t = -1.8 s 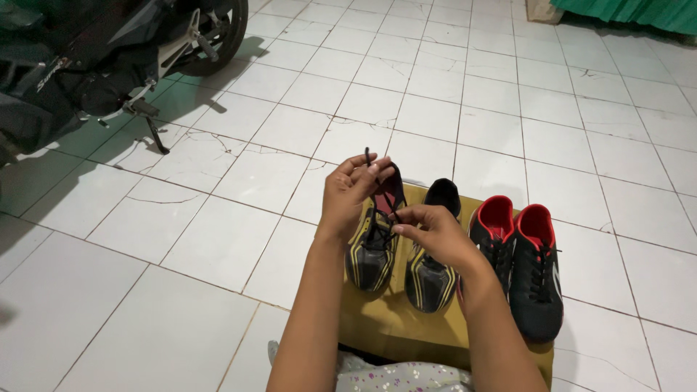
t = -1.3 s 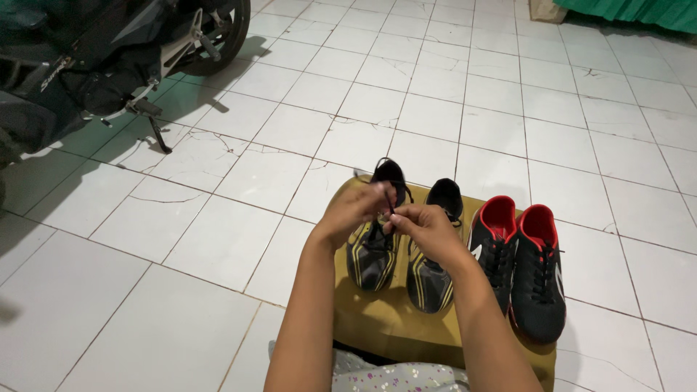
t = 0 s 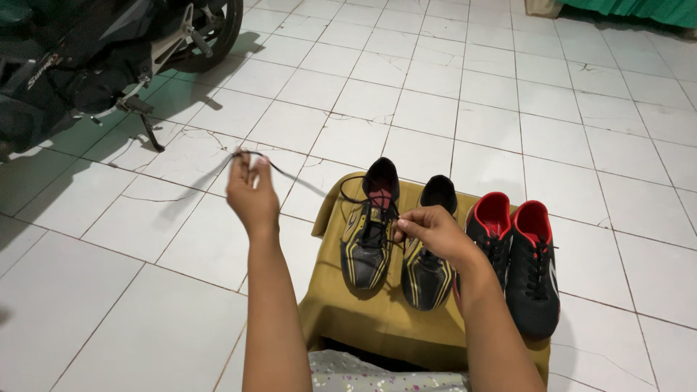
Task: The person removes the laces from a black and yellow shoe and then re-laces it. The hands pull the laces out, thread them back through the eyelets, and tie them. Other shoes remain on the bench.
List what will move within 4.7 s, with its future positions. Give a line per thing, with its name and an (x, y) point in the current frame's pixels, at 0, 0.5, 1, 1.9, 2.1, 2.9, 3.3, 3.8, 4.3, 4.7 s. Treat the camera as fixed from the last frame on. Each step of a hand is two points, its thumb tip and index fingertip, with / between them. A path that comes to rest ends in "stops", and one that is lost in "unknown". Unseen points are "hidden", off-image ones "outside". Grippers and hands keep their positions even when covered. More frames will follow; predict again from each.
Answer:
black shoelace: (354, 200) (379, 219) (384, 218) (369, 205) (370, 205) (369, 206) (379, 212) (376, 223) (385, 223) (381, 214)
left hand: (268, 160)/(255, 155) (375, 205)/(372, 194) (386, 191)/(383, 211) (358, 173)/(352, 175) (353, 174)/(348, 177) (361, 179)/(348, 176) (383, 188)/(366, 183) (365, 186)/(354, 198) (375, 210)/(379, 212) (349, 203)/(356, 204)
right hand: (400, 222)/(395, 228) (386, 242)/(383, 247) (392, 223)/(386, 229) (379, 216)/(374, 220) (379, 217)/(375, 222) (384, 223)/(381, 218) (386, 211)/(381, 210) (386, 218)/(383, 220) (398, 212)/(395, 212) (430, 203)/(429, 200)

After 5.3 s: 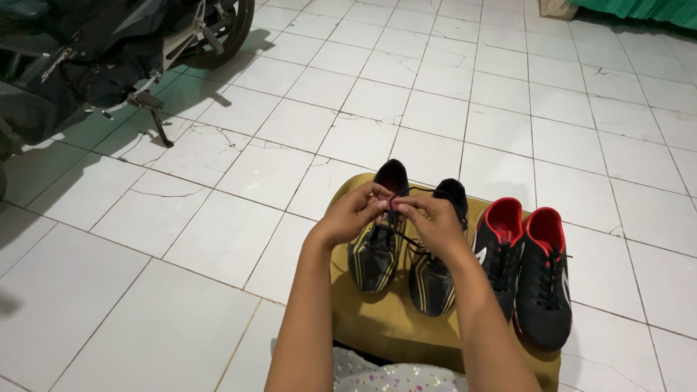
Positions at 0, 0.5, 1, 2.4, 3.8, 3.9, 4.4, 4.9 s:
black shoelace: (390, 220) (390, 217) (382, 225) (374, 232) (373, 234) (374, 234) (378, 234) (382, 233)
left hand: (387, 203)/(389, 198) (360, 213)/(361, 210) (376, 218)/(376, 214) (360, 236)/(359, 232) (372, 227)/(361, 228) stops
right hand: (399, 205)/(393, 197) (428, 204)/(425, 207) (385, 222)/(388, 218) (378, 241)/(377, 236) (374, 241)/(377, 239) (374, 241)/(377, 238) (382, 235)/(384, 234) (392, 222)/(395, 222)

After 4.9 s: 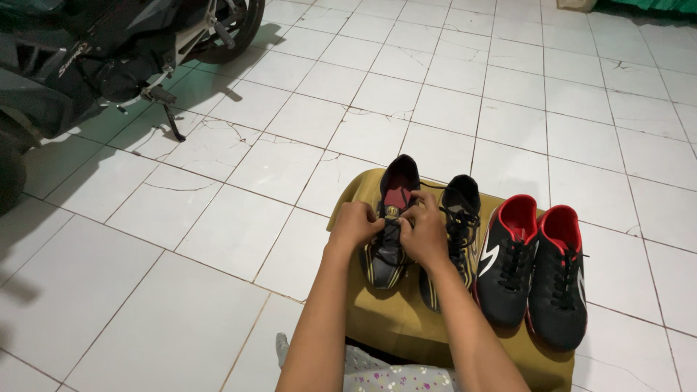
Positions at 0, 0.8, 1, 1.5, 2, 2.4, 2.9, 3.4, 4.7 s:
black shoelace: (391, 231) (400, 224) (402, 221) (400, 219) (387, 225) (374, 229) (378, 231) (386, 230) (398, 222)
left hand: (383, 222)/(372, 223) (382, 223)/(371, 222) (383, 222)/(371, 223) (384, 214)/(379, 209) (304, 173)/(303, 171) (300, 183)/(299, 182) (361, 216)/(359, 209) (383, 226)/(370, 222) (381, 228)/(368, 224)
right hand: (402, 219)/(405, 219) (441, 197)/(443, 197) (454, 191)/(457, 193) (446, 192)/(446, 194) (453, 193)/(449, 196) (417, 202)/(420, 195) (388, 233)/(389, 228) (389, 230)/(391, 227) (451, 195)/(452, 197)

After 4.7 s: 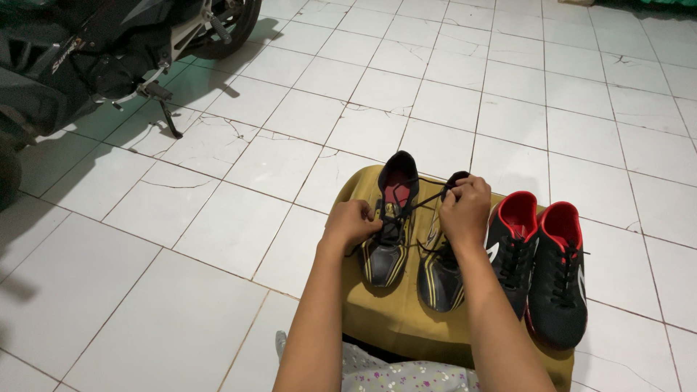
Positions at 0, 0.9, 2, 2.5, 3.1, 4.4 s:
black shoelace: (397, 220) (385, 227) (393, 223) (395, 220) (395, 220) (390, 223)
right hand: (451, 193)/(451, 195) (387, 234)/(386, 226) (403, 205)/(408, 205) (433, 187)/(438, 189) (423, 197)/(421, 186) (397, 218)/(401, 217)

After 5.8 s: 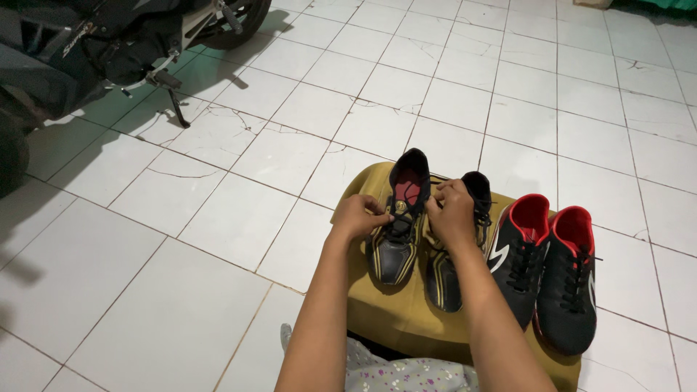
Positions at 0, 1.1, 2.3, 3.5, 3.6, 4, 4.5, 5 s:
left hand: (391, 221)/(378, 216) (384, 223)/(381, 221) (388, 233)/(381, 222) (393, 207)/(381, 187) (394, 208)/(382, 187) (400, 223)/(381, 187) (406, 242)/(373, 200) (406, 242)/(373, 202)
right hand: (432, 197)/(437, 199) (403, 225)/(400, 216) (402, 220)/(407, 221) (399, 209)/(403, 206) (401, 212)/(405, 210) (399, 214)/(406, 211) (400, 211)/(406, 210) (403, 209)/(407, 208)

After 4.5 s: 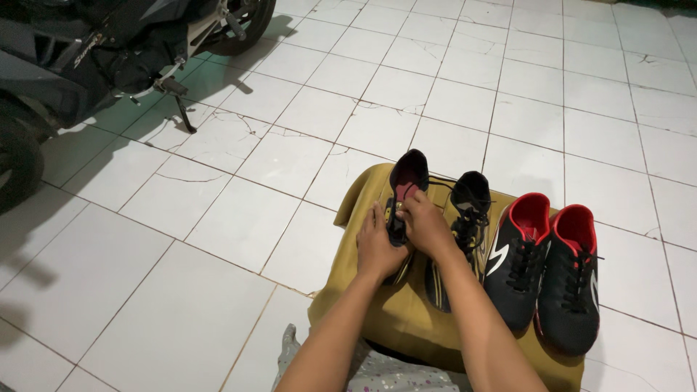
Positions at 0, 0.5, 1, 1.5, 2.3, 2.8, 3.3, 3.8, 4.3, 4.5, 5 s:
black shoelace: (397, 222) (400, 221) (411, 213) (411, 199) (371, 210) (389, 213) (401, 214) (400, 212) (390, 197) (398, 186) (419, 224)
left hand: (407, 243)/(374, 202) (407, 242)/(374, 203) (408, 229)/(386, 192) (395, 189)/(396, 185) (305, 167)/(307, 164) (363, 188)/(355, 178) (391, 189)/(387, 193) (400, 177)/(409, 170) (354, 166)/(363, 161) (353, 168)/(360, 170) (422, 179)/(433, 193)
right hand: (400, 212)/(407, 211) (404, 210)/(408, 209) (427, 210)/(421, 203) (432, 196)/(431, 195) (406, 214)/(408, 211) (415, 206)/(411, 195) (409, 196)/(417, 193) (426, 202)/(441, 178) (472, 189)/(469, 182) (501, 174)/(500, 167) (445, 217)/(430, 219)

